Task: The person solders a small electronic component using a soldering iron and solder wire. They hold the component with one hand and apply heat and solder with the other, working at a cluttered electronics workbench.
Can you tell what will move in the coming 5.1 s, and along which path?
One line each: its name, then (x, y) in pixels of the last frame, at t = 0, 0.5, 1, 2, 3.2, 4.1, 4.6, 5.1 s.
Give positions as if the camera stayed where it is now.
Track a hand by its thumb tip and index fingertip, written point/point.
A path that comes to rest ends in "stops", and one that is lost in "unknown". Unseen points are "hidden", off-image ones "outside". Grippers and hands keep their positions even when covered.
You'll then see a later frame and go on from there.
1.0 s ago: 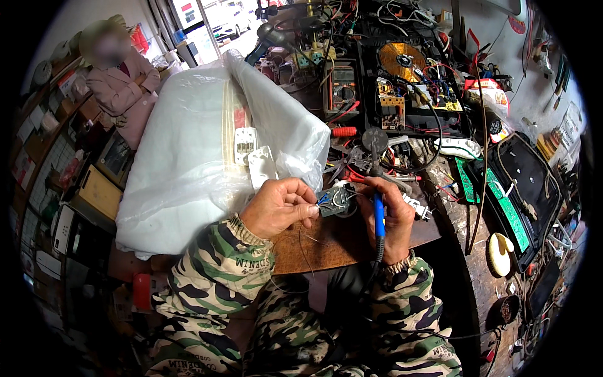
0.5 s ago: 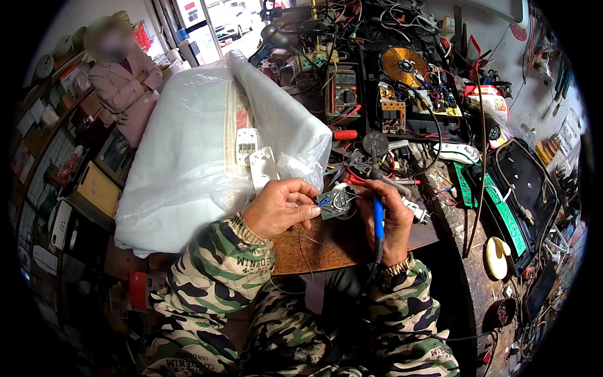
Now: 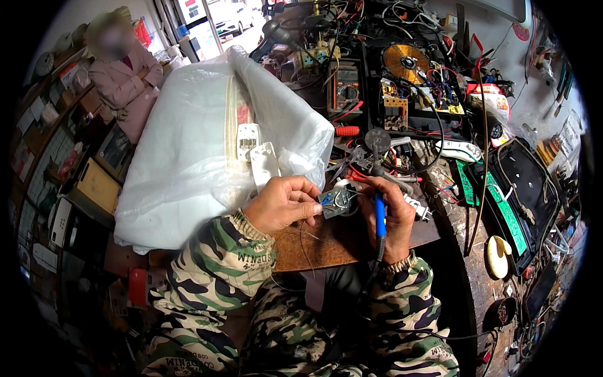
blue-handled soldering iron: (380, 214) (381, 212) (408, 216) (383, 216) (430, 270) hidden hidden hidden
small circuit board with white cord: (338, 202) (338, 201) (336, 200) (336, 202) (332, 210) (314, 201) (348, 218) (335, 225)
left hand: (318, 207)/(318, 199) (320, 205)/(319, 193) (317, 202)/(317, 192) (321, 214)/(324, 201) (304, 213)/(314, 192) (293, 198)/(299, 183) (323, 217)/(328, 199) (321, 224)/(327, 204)
right hand: (362, 198)/(371, 179) (362, 197)/(371, 178) (396, 192)/(401, 175) (364, 201)/(373, 180) (414, 240)/(447, 206) unknown

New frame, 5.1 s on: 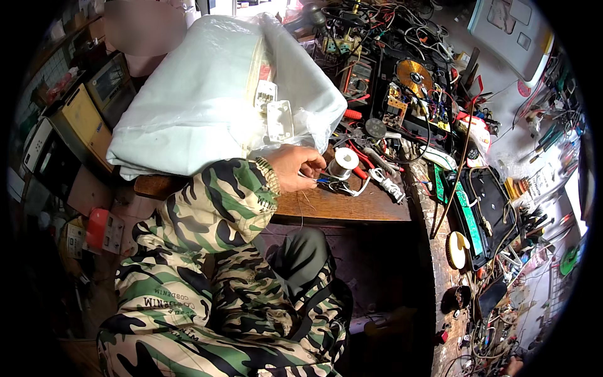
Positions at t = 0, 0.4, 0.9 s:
thin solder wire strand: (301, 205) (302, 200) (273, 232)
left hand: (314, 185)/(322, 168) (299, 144)/(304, 136) (313, 197)/(325, 179)
right hand: (520, 344)/(521, 346) (522, 311)/(528, 307) (342, 205)/(347, 194)

